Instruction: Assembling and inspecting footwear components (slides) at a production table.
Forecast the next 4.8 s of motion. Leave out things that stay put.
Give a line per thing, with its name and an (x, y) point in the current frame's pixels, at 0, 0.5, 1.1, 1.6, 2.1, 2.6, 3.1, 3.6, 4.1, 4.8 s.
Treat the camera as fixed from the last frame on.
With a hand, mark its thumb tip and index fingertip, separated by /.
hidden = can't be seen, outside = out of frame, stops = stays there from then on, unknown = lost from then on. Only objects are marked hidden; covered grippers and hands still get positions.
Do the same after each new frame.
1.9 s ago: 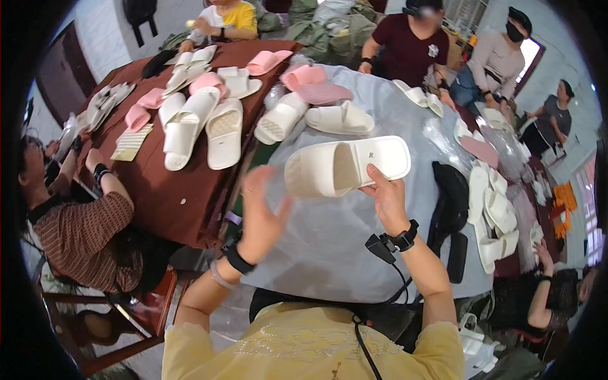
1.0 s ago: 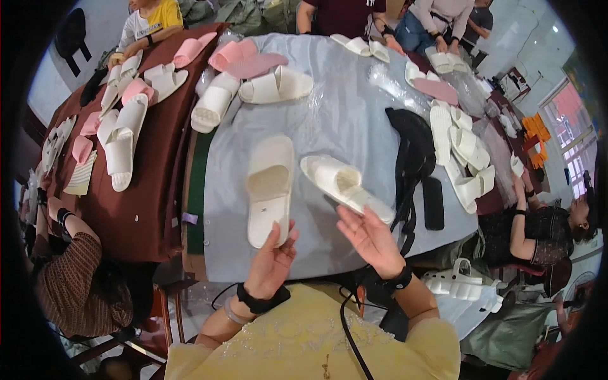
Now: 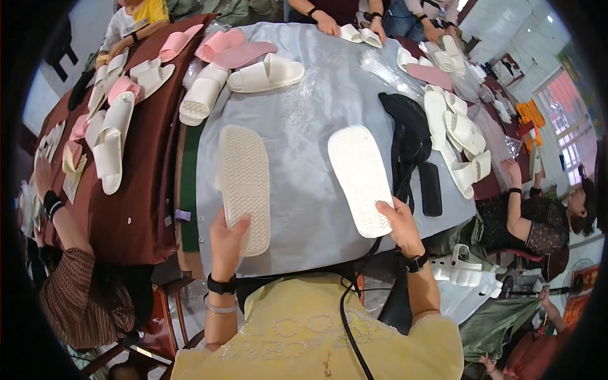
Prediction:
white slide sandal (left foot): (244, 190) (270, 196) (285, 191) (283, 188) (276, 211) stops
white slide sandal (right foot): (361, 180) (365, 178) (337, 199) (338, 198) (324, 209) stops
small round size sticker: hidden hidden (296, 211) (297, 217) (298, 225) (300, 233) (314, 229) (326, 225) hidden hidden
left hand: (247, 219)/(243, 207) (269, 228)/(266, 216) (298, 255)/(284, 226) (315, 241)/(304, 209) (288, 271)/(289, 248) (292, 238)/(295, 224) (298, 242)/(304, 228) (317, 233)/(319, 219) (305, 257)/(317, 243) (199, 275)/(191, 267)
right hand: (379, 205)/(372, 198) (375, 220)/(376, 204) (346, 244)/(367, 211) (346, 243)/(369, 207) (336, 249)/(340, 225) (324, 231)/(325, 215) (323, 246)/(317, 238) (338, 230)/(331, 209) (334, 247)/(321, 226) (346, 228)/(336, 226)

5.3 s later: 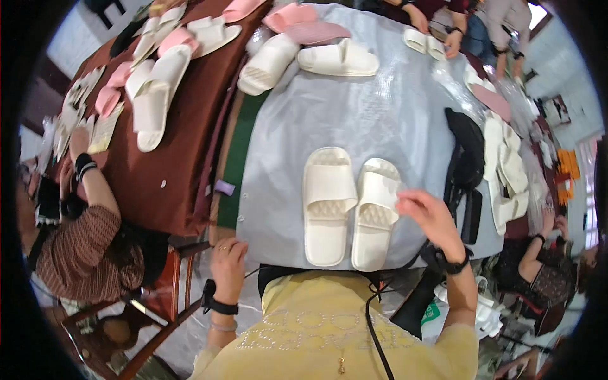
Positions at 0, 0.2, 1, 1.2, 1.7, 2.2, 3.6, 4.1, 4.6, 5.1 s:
left hand: (243, 252)/(244, 245) (217, 253)/(216, 247) (344, 257)/(342, 216) (342, 254)/(346, 217) (292, 220)/(315, 227) (291, 232)/(309, 234) (299, 228)/(294, 228) (317, 233)/(311, 231) (353, 147)/(347, 140) (332, 226)/(348, 233)
right hand: (407, 204)/(400, 198) (405, 146)/(409, 140) (444, 204)/(437, 193) (438, 246)/(428, 239) (393, 265)/(385, 261) (421, 239)/(411, 236) (429, 230)/(428, 222) (442, 225)/(440, 220) (412, 223)/(410, 209) (394, 257)/(386, 253)

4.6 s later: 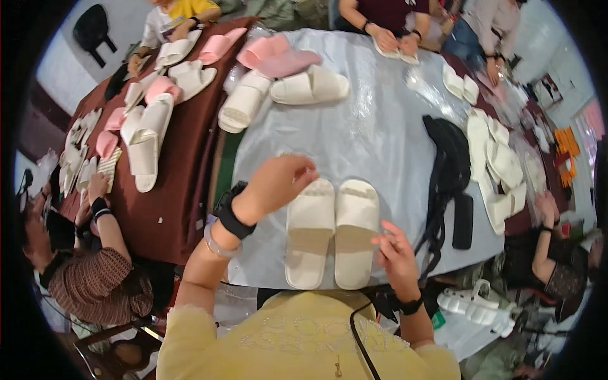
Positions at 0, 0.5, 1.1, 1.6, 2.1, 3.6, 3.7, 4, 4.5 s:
thin clear plastic tie: hidden (343, 272) hidden hidden (359, 183) (369, 191) (367, 189) (347, 195) (320, 193)
left hand: (315, 176)/(311, 170) (306, 249)/(323, 254) (302, 259)/(312, 257) (314, 250)/(314, 243) (353, 180)/(353, 177) (365, 193)/(364, 193) (365, 191)/(364, 191) (343, 205)/(342, 201) (311, 241)/(314, 241)
right hand: (389, 239)/(387, 225) (366, 274)/(357, 271) (382, 250)/(376, 243) (354, 224)/(350, 223) (353, 221)/(350, 220) (372, 202)/(373, 193) (367, 201)/(367, 192) (357, 183)/(350, 183) (331, 176)/(322, 175)

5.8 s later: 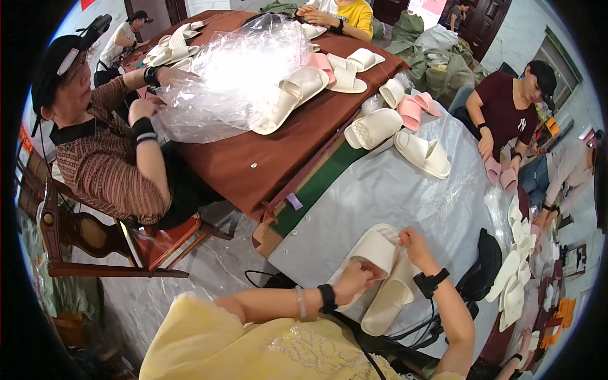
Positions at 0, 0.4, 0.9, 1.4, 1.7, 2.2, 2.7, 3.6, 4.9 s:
thin clear plastic tie: (396, 237) (405, 235) (405, 248) (407, 244) (410, 245) (402, 248) (409, 248) stops
left hand: (374, 272)/(378, 270) (403, 239)/(401, 237) (399, 249)/(397, 248) (402, 240)/(403, 238) (398, 243)/(398, 240) (399, 244)/(398, 243) (396, 250)/(393, 248) (395, 244)/(395, 244) (410, 239)/(410, 237)
right hand: (400, 238)/(399, 239) (407, 238)/(405, 240) (416, 242)/(412, 246) (413, 251)/(412, 246) (428, 246)/(425, 245) (408, 252)/(403, 249) (433, 247)/(425, 242) (420, 249)/(415, 243) (407, 249)/(403, 246)

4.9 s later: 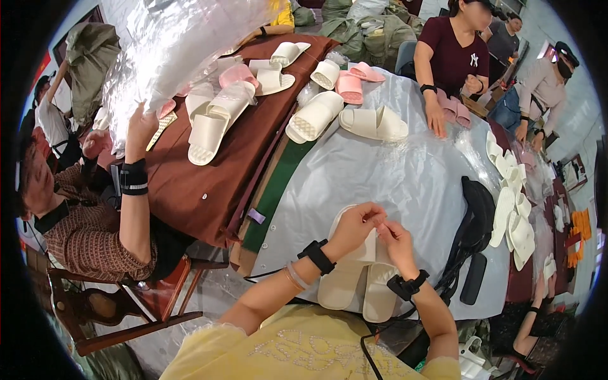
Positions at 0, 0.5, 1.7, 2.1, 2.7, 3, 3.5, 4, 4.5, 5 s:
bunch of clear plastic bags: (181, 49) (181, 49) (352, 55) (394, 164) (434, 248) (380, 217) (378, 216) (444, 195) (579, 237) (537, 246)
thin clear plastic tie: (382, 223) (376, 227) hidden hidden hidden hidden hidden hidden hidden (365, 219)
left hand: (380, 215)/(381, 214) (375, 229)/(376, 223) (354, 225)/(356, 220) (360, 232)/(357, 227) (307, 251)/(328, 234) (319, 257)/(329, 238) (306, 236)/(328, 243) (364, 225)/(363, 225) (374, 218)/(374, 218) (363, 226)/(362, 225)
right hand: (384, 225)/(379, 223) (382, 229)/(381, 225) (352, 132)/(399, 113) (462, 209)/(462, 201) (472, 258)/(492, 201) (355, 280)/(363, 232) (368, 255)/(366, 232) (451, 237)/(448, 212) (569, 263)/(576, 257) (553, 200)/(557, 192)

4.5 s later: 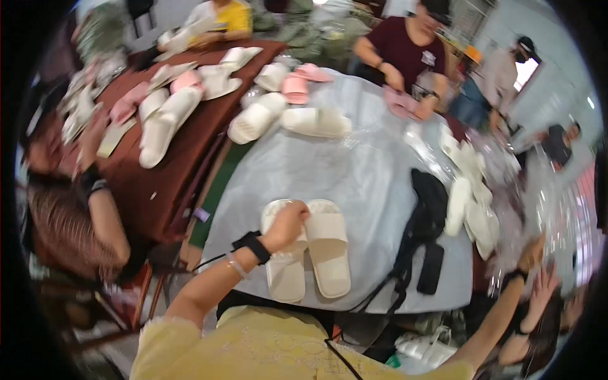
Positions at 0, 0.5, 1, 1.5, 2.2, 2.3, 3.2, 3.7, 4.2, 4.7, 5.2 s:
bunch of clear plastic bags: (541, 214) (495, 229) (495, 237) (493, 221) stops
left hand: (308, 216)/(308, 215) (298, 224)/(297, 224) (301, 220)/(299, 220) (306, 215)/(305, 217) (299, 217)/(299, 221) (298, 218)/(299, 220) (300, 219)/(301, 217) (304, 223)/(302, 218) stops
right hand: (534, 240)/(542, 233) (507, 183)/(511, 175) (500, 219)/(504, 212) (315, 216)/(312, 209) (308, 219)/(307, 215) (311, 220)/(311, 217) (316, 220)/(314, 221) (315, 221)/(312, 220) (316, 221)/(312, 221) (315, 222)/(312, 223) (313, 224)/(311, 226)

